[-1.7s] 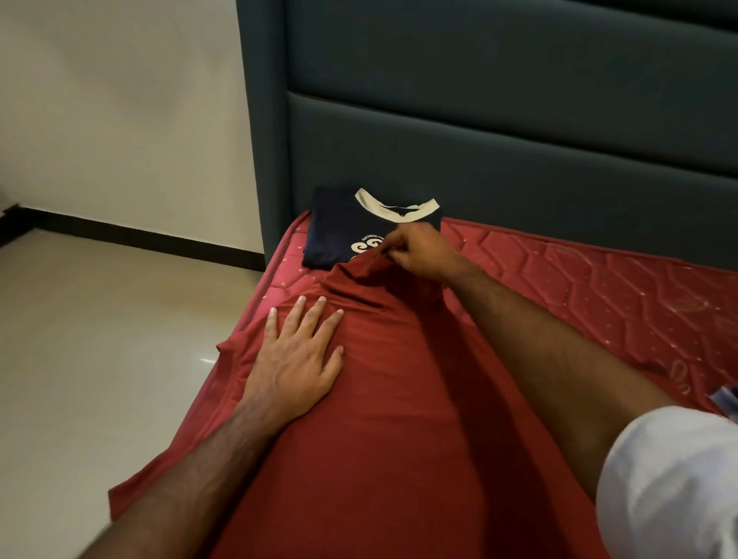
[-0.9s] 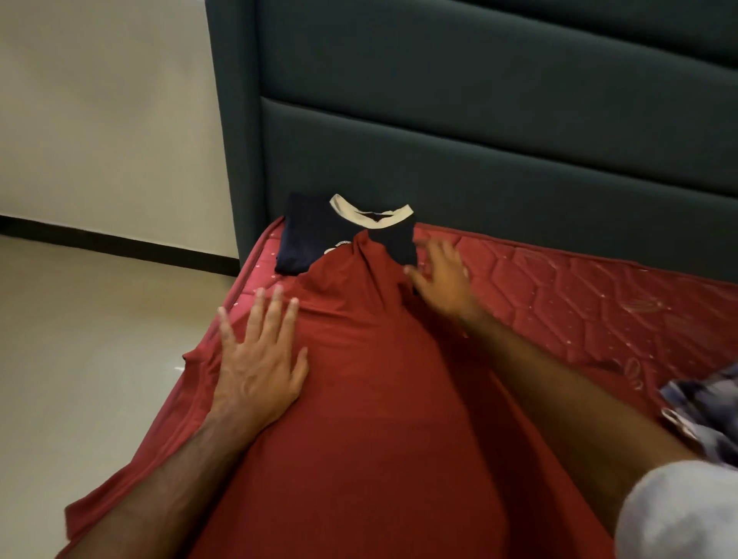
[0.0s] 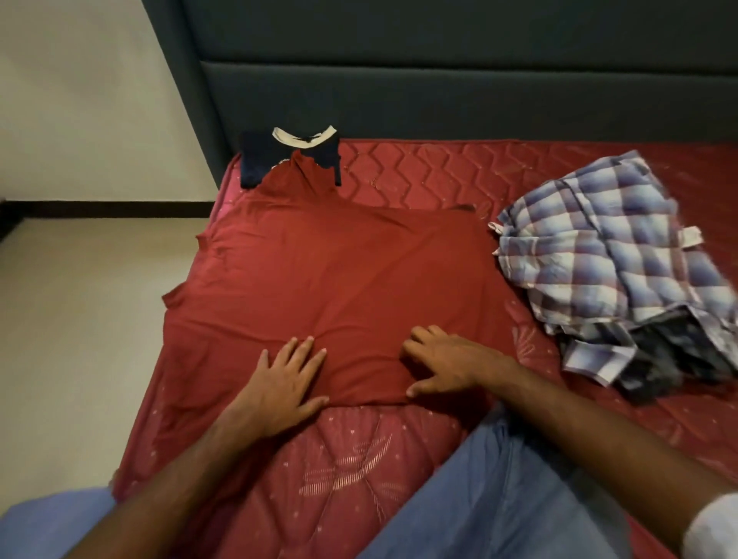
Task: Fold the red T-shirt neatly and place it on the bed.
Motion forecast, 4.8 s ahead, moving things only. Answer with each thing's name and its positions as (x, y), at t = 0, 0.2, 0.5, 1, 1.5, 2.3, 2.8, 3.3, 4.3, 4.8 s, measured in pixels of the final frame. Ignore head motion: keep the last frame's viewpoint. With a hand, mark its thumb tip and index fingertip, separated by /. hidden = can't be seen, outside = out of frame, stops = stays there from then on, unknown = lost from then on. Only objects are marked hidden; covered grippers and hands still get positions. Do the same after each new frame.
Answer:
red T-shirt: (334, 296) (338, 299) (340, 307) (340, 311) (340, 303) (340, 303) (341, 302) (368, 271) (359, 260) (326, 251)
left hand: (323, 401)/(314, 360) (300, 434)/(299, 393) (254, 431)/(261, 390) (254, 421)/(243, 410) (249, 414)/(250, 390) (250, 404)/(262, 372) (244, 420)/(252, 383) (262, 278)/(270, 271) (245, 288)/(223, 264) (200, 299)/(188, 301)
right hand: (409, 391)/(405, 349) (443, 415)/(430, 377) (467, 392)/(447, 389) (478, 381)/(460, 393) (458, 379)/(451, 383) (487, 380)/(468, 374) (500, 397)/(488, 384) (504, 309)/(494, 307) (390, 283)/(382, 271) (267, 264)/(249, 240)

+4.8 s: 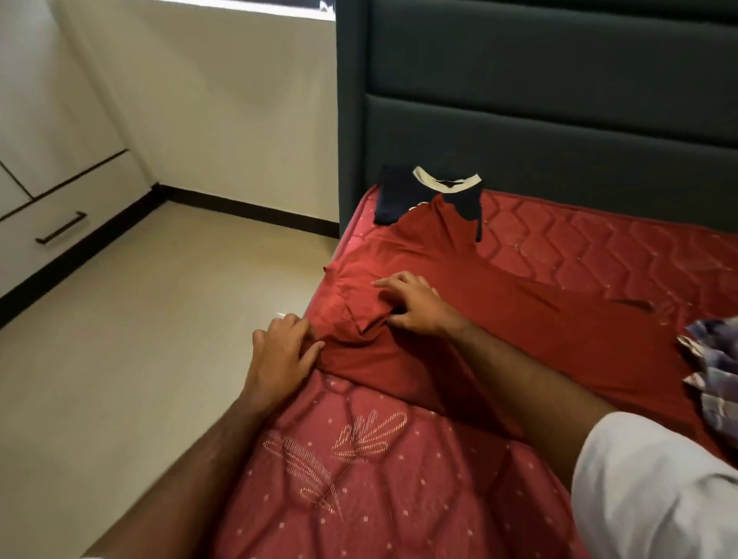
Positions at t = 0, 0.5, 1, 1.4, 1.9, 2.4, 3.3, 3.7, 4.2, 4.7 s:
red T-shirt: (467, 325) (454, 331) (453, 327) (454, 327) (447, 323) (456, 331) (460, 334) (460, 336) (471, 331) (465, 325)
left hand: (321, 345)/(307, 343) (327, 336)/(311, 342) (359, 313)/(348, 299) (345, 322)/(326, 317) (317, 325)/(304, 331) (382, 326)/(377, 304) (374, 282)/(398, 257) (377, 274)/(379, 266) (323, 326)/(343, 317) (373, 361)/(381, 332)
right hand: (394, 321)/(379, 289) (401, 278)/(411, 278) (427, 274)/(423, 264) (381, 267)/(396, 270) (402, 249)/(398, 237) (410, 304)/(411, 288) (427, 294)/(434, 293) (435, 284)/(435, 285) (416, 358)/(396, 341) (429, 368)/(426, 331)

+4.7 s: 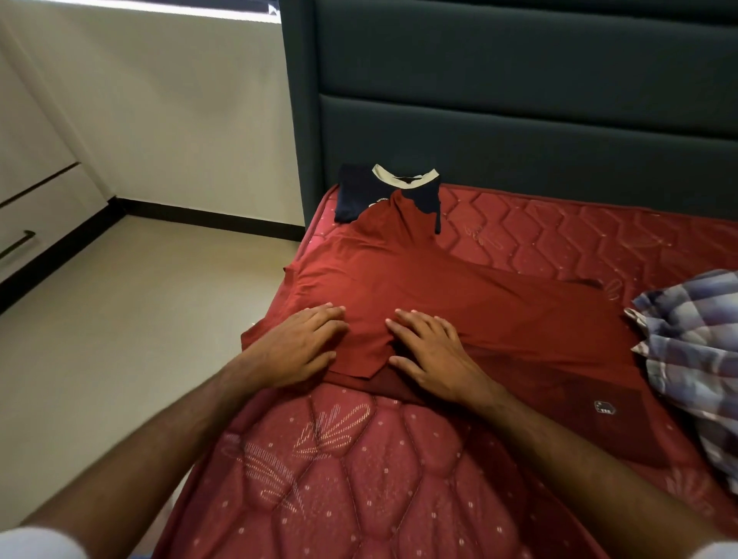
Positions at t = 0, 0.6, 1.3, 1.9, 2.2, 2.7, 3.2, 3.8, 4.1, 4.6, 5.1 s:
red T-shirt: (427, 313) (437, 325) (451, 342) (446, 419) (448, 425) (446, 408) (442, 410) (442, 410) (443, 411) (440, 431) (445, 442)
left hand: (336, 356)/(345, 327) (354, 398)/(380, 351) (332, 391)/(373, 355) (275, 495)/(350, 454) (279, 512)/(345, 453) (405, 366)/(424, 329) (411, 333)/(427, 292) (410, 286)/(420, 277) (384, 278)/(382, 270) (316, 358)/(331, 327) (301, 433)/(317, 415)
right hand: (394, 359)/(390, 323) (495, 440)/(473, 383) (610, 447)/(518, 401) (652, 548)/(541, 517) outside/(550, 525) (552, 365)/(540, 341) (571, 324)/(580, 323) (549, 333)/(557, 326) (560, 336)/(566, 332) (608, 401)/(586, 376) (631, 450)/(586, 405)

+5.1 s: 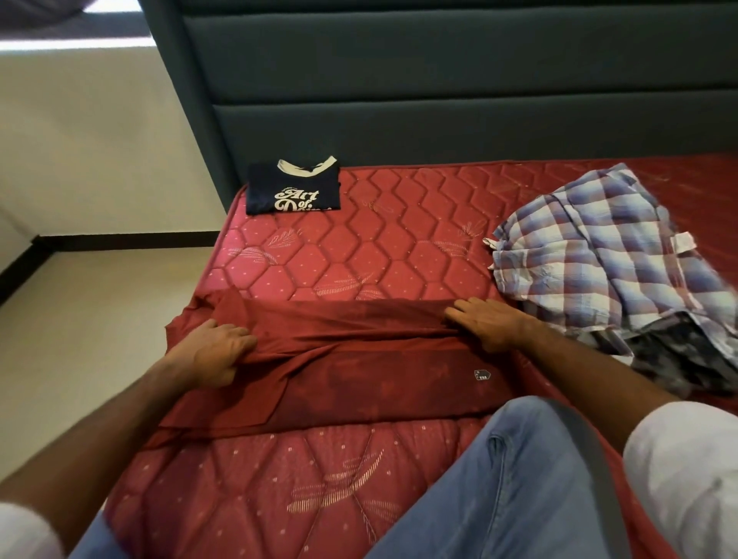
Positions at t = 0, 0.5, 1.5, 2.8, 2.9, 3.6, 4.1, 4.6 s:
left hand: (221, 375)/(234, 360) (274, 313)/(278, 311) (321, 340)/(312, 326) (308, 353)/(306, 348) (316, 352)/(309, 344) (309, 334)/(315, 324) (313, 340)/(326, 333) (343, 341)/(334, 334)
right hand: (479, 335)/(447, 312) (466, 298)/(462, 297) (480, 297)/(486, 294) (480, 319)/(483, 305) (483, 323)/(483, 301) (491, 307)/(493, 296) (497, 314)/(489, 304) (474, 306)/(481, 296)

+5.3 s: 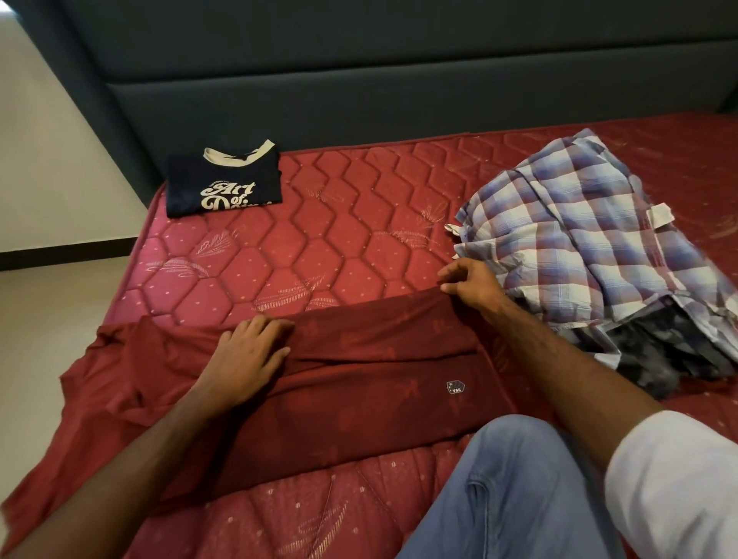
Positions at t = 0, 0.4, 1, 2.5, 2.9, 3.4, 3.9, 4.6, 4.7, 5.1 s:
red T-shirt: (286, 387) (295, 393) (278, 387) (249, 403) (251, 406) (270, 399) (260, 401) (277, 393) stops
left hand: (287, 351)/(287, 329) (287, 367)/(288, 327) (109, 399)/(108, 376) (75, 430)/(55, 446) (90, 473)/(71, 458) (105, 479)/(137, 454) (106, 371)/(105, 389) (127, 376)/(123, 361) (114, 376)/(117, 361) (109, 409)/(122, 362)
right hand: (443, 288)/(443, 279) (398, 338)/(384, 315) (168, 406)/(165, 384) (211, 403)/(167, 413) (205, 418)/(166, 415) (208, 427)/(182, 421) (214, 342)/(206, 352) (236, 371)/(236, 329) (243, 368)/(234, 330) (249, 366)/(227, 343)

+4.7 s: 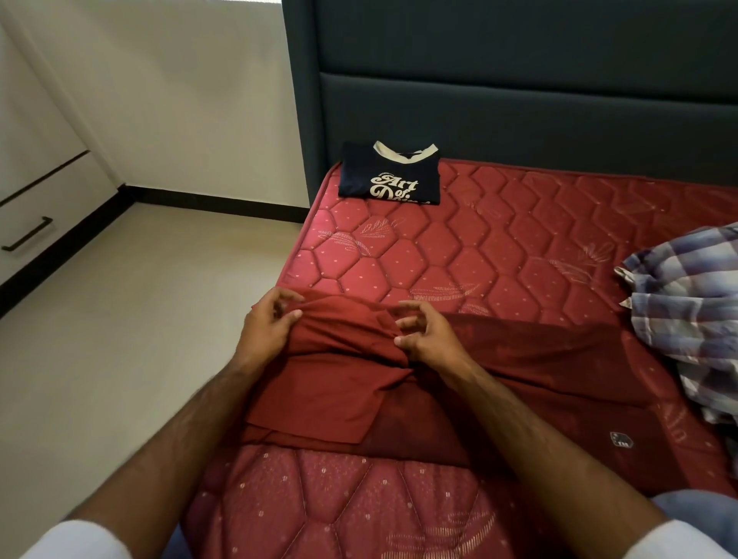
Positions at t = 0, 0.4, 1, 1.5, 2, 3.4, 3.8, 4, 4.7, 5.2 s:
left hand: (298, 319)/(306, 307) (291, 344)/(312, 309) (317, 317)/(320, 303) (317, 329)/(315, 303) (311, 334)/(324, 327) (313, 310)/(324, 284) (320, 315)/(319, 304) (326, 305)/(307, 307) (336, 301)/(322, 291) (490, 378)/(489, 353)
right hand: (401, 347)/(399, 310) (405, 348)/(394, 320) (378, 326)/(380, 317) (400, 309)/(401, 307) (350, 306)/(356, 300) (392, 331)/(398, 314) (393, 333)/(384, 308) (390, 328)/(392, 317) (410, 322)/(418, 312) (607, 363)/(648, 347)

